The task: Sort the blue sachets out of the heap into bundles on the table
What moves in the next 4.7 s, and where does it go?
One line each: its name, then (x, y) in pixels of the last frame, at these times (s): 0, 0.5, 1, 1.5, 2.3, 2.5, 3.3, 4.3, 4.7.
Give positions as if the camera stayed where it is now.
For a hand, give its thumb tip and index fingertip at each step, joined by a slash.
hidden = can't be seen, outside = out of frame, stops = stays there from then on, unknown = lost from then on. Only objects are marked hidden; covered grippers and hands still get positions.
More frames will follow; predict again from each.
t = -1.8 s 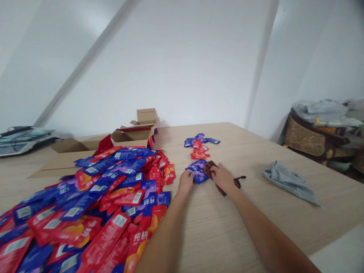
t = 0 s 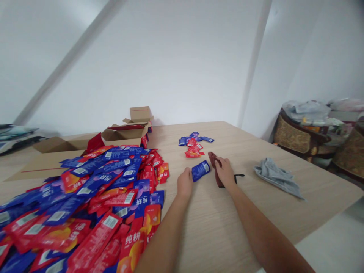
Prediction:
brown cloth: (216, 167) (206, 168) (196, 174) (201, 170) (210, 163) (196, 172) (208, 168) (209, 165) (208, 165)
blue sachet: (200, 171) (197, 176) (196, 177) (196, 178) (196, 168) hidden hidden hidden hidden
red sachet: (193, 155) (193, 155) (193, 155) (193, 155) (193, 155) (193, 155) (193, 155) (183, 160) (186, 161)
left hand: (191, 171)/(193, 174) (191, 177)/(194, 176) (192, 177)/(195, 176) (192, 177)/(195, 176) (189, 177)/(194, 175) (190, 180)/(197, 179) (153, 145)/(155, 147) (194, 173)/(196, 173) (188, 169)/(191, 164)
right hand: (217, 162)/(215, 158) (204, 172)/(202, 170) (200, 175)/(196, 173) (202, 173)/(199, 171) (209, 163)/(207, 157) (199, 173)/(195, 170) (209, 168)/(207, 166) (211, 165)/(208, 161) (210, 165)/(208, 161)

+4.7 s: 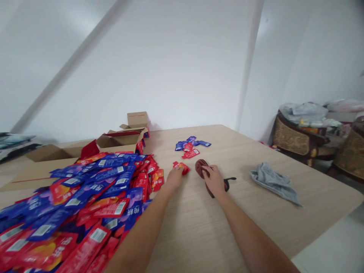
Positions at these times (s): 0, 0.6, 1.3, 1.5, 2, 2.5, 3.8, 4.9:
brown cloth: (203, 171) (191, 175) (200, 173) (192, 179) (208, 173) (187, 178) (201, 173) (182, 177)
red sachet: (181, 168) (191, 187) (194, 185) (195, 184) (196, 182) hidden (71, 174) hidden
left hand: (183, 175)/(187, 170) (190, 186)/(184, 181) (187, 184)/(186, 180) (187, 185)/(186, 180) (192, 190)/(193, 180) (185, 181)/(186, 193) (181, 159)/(179, 157) (181, 182)/(183, 188)
right hand: (205, 171)/(203, 166) (194, 177)/(192, 172) (200, 175)/(199, 173) (193, 182)/(192, 180) (209, 173)/(208, 171) (190, 182)/(187, 178) (202, 175)/(201, 173) (189, 182)/(184, 176)

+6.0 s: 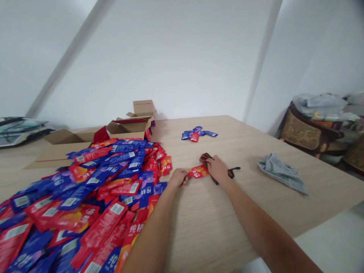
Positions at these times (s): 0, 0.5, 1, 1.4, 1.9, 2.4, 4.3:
brown cloth: (208, 161) (215, 161) (191, 166) (190, 168) (207, 162) (207, 164) (218, 188)
red sachet: (198, 172) (194, 165) (188, 160) (184, 155) (179, 150) (114, 153) (114, 153)
red sachet: (195, 137) (195, 137) (195, 137) (195, 137) (195, 137) (195, 137) (196, 155)
blue sachet: hidden hidden hidden hidden hidden (184, 134) (184, 149)
left hand: (190, 171)/(189, 175) (187, 171)/(190, 167) (191, 174)/(190, 172) (191, 174)/(192, 171) (172, 156)/(170, 158) (185, 153)/(183, 151) (192, 154)/(189, 148)
right hand: (206, 164)/(204, 163) (217, 156)/(215, 152) (197, 167)/(193, 164) (198, 168)/(194, 166) (207, 163)/(205, 161) (205, 162)/(204, 161) (198, 134)/(200, 131)

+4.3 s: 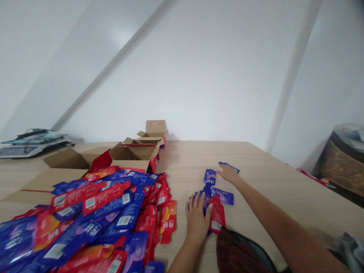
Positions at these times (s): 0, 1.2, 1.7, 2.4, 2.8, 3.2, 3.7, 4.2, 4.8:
brown cloth: (242, 254) (242, 254) (237, 228) (227, 216) (229, 229) (241, 224) (217, 245) (228, 232) (228, 230)
red sachet: (217, 215) (235, 259) outside outside (254, 270) outside stops
blue sachet: (199, 199) (200, 238) outside outside outside outside outside outside hidden
blue sachet: hidden hidden (209, 248) (209, 248) (209, 248) (209, 248) (209, 248) (209, 248) (211, 230)
blue sachet: (230, 168) (237, 211) (246, 220) (246, 220) (246, 220) hidden hidden hidden hidden
left hand: (209, 207)/(205, 194) (219, 248)/(210, 226) outside/(216, 264) outside/(212, 264) outside outside outside outside/(196, 263) (210, 229)/(200, 219)
right hand: (217, 170)/(219, 165) (230, 222)/(230, 204) (252, 267)/(242, 245) (247, 251)/(240, 228) outside/(237, 260) (267, 268)/(253, 242) outside/(226, 271) outside/(240, 258) (253, 270)/(242, 250)

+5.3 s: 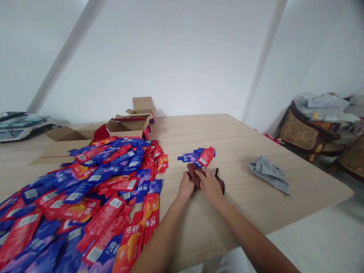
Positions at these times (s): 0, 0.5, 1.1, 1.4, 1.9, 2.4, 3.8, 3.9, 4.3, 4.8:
brown cloth: (197, 175) (195, 179) (219, 164) (196, 182) (212, 173) (209, 172) (208, 171) (207, 170) (208, 167) (200, 170)
blue sachet: (188, 158) (188, 158) (188, 158) (188, 158) (188, 158) hidden (197, 179) (197, 178) (195, 171) (189, 177)
right hand: (201, 179)/(196, 170) (203, 178)/(197, 172) (225, 168)/(220, 159) (204, 184)/(197, 177) (214, 176)/(213, 174) (212, 174)/(211, 173) (206, 173)/(203, 171) (209, 171)/(206, 170) (213, 169)/(207, 162) (200, 172)/(197, 170)

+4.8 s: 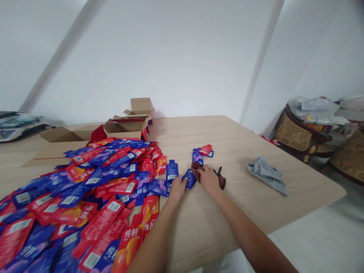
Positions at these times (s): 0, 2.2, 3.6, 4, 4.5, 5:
brown cloth: (200, 171) (193, 176) (209, 167) (195, 174) (214, 168) (214, 163)
blue sachet: (209, 154) (209, 154) (204, 155) (202, 163) (199, 175) (203, 171)
right hand: (200, 174)/(197, 172) (197, 176)/(191, 173) (211, 165)/(207, 161) (199, 174)/(193, 169) (214, 166)/(211, 164) (220, 164)/(216, 156)

